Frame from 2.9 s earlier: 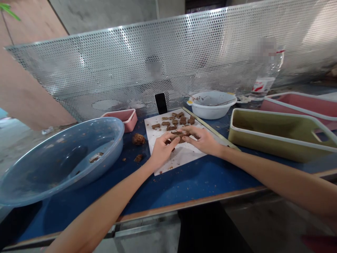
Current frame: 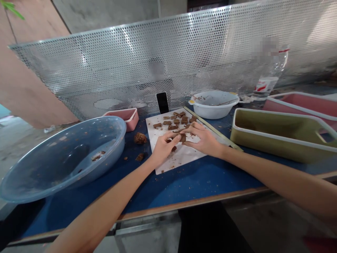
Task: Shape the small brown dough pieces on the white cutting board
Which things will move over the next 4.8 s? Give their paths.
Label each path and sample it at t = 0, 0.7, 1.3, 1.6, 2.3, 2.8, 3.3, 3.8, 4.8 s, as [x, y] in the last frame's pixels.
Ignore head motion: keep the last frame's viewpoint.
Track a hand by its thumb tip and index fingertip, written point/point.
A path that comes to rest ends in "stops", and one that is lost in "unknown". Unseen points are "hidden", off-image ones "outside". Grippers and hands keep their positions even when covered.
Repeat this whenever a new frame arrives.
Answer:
small brown dough block: [182, 138] [184, 141] [184, 137] [183, 137] [185, 146] stops
left hand: [183, 135]/[183, 138] [185, 137]/[182, 143] [185, 136]/[183, 141] [177, 132]/[176, 142] [168, 133]/[173, 133] stops
right hand: [182, 142]/[179, 133] [182, 144]/[181, 135] [183, 143]/[179, 132] [183, 141]/[182, 135] [188, 152]/[183, 150] [189, 151]/[184, 151] [191, 147]/[184, 147] [190, 146]/[184, 145] [189, 152]/[183, 149]

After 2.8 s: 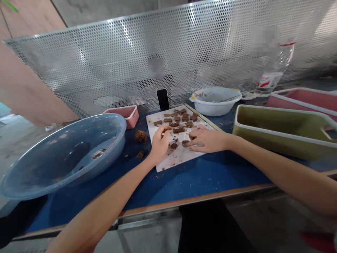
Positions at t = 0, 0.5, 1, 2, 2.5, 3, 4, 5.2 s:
left hand: [168, 131]/[172, 130] [169, 132]/[173, 132] [169, 132]/[173, 132] [169, 132]/[174, 132] [169, 132]/[174, 132] [171, 133]/[175, 133] [176, 139]/[181, 139] [184, 140]/[180, 142]
right hand: [189, 148]/[184, 148] [191, 144]/[185, 144] [191, 144]/[185, 142] [189, 150]/[183, 147] [188, 147]/[183, 144] [189, 145]/[182, 141] [184, 143]/[186, 144] [183, 138]/[183, 138]

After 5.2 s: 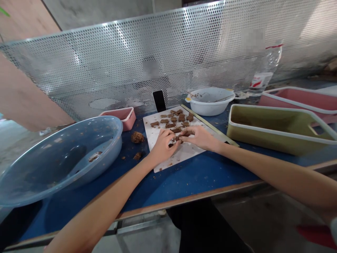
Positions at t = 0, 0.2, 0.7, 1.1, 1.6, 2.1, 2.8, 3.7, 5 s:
small brown dough block: [179, 140] [179, 140] [180, 142] [179, 142] [174, 139] [173, 134] [173, 134] [175, 133] [180, 137]
left hand: [180, 141]/[177, 142] [181, 141]/[177, 142] [180, 143]/[179, 144] [180, 143]/[178, 145] [175, 137]/[177, 137] [172, 133]/[172, 135] [173, 133]/[173, 135] [175, 133]/[175, 134] [181, 135]/[179, 140]
right hand: [179, 138]/[180, 138] [179, 137]/[180, 139] [180, 139]/[181, 142] [179, 140]/[181, 142] [179, 142]/[172, 133] [177, 145]/[171, 131] [178, 145]/[171, 130] [178, 141]/[175, 129] [179, 141]/[176, 132]

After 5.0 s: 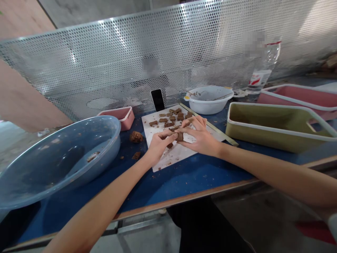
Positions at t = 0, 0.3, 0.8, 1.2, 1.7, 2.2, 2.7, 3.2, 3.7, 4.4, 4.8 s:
small brown dough block: [179, 136] [180, 137] [178, 135] [178, 133] [178, 134] [182, 143] [182, 143] [180, 144] stops
left hand: [180, 134]/[178, 139] [180, 134]/[178, 140] [179, 133]/[177, 139] [176, 129]/[175, 138] [178, 132]/[175, 138] [171, 134]/[172, 138] [184, 146]/[182, 142] [182, 144]/[178, 141] [187, 147]/[177, 145] [183, 150]/[180, 147] [183, 150]/[176, 142]
right hand: [177, 140]/[174, 131] [178, 140]/[174, 131] [176, 141]/[174, 129] [178, 136]/[177, 130] [178, 138]/[177, 130] [184, 146]/[180, 140] [189, 140]/[184, 143] [190, 138]/[181, 141] [188, 141]/[184, 145] [188, 141]/[181, 145] [188, 143]/[182, 149]

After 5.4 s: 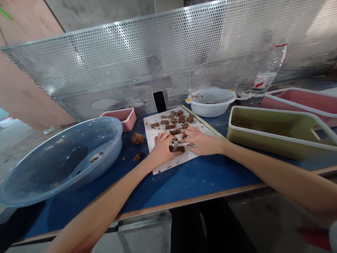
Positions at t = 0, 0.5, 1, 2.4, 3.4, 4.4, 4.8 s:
left hand: [183, 153]/[177, 142] [182, 153]/[177, 140] [174, 141]/[175, 138] [167, 138]/[170, 138] stops
right hand: [187, 146]/[181, 149] [188, 145]/[184, 148] [190, 146]/[181, 151] [192, 149]/[178, 155] [191, 148]/[178, 155] [193, 145]/[182, 152] [192, 141]/[182, 145]

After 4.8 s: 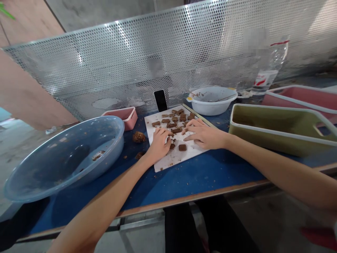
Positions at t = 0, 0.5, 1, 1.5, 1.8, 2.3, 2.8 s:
right hand: [193, 139]/[183, 143] [193, 153]/[180, 149] [190, 152]/[181, 150] [189, 152]/[181, 152] [188, 151]/[179, 148] [187, 151]/[182, 152] [184, 151]/[179, 143]

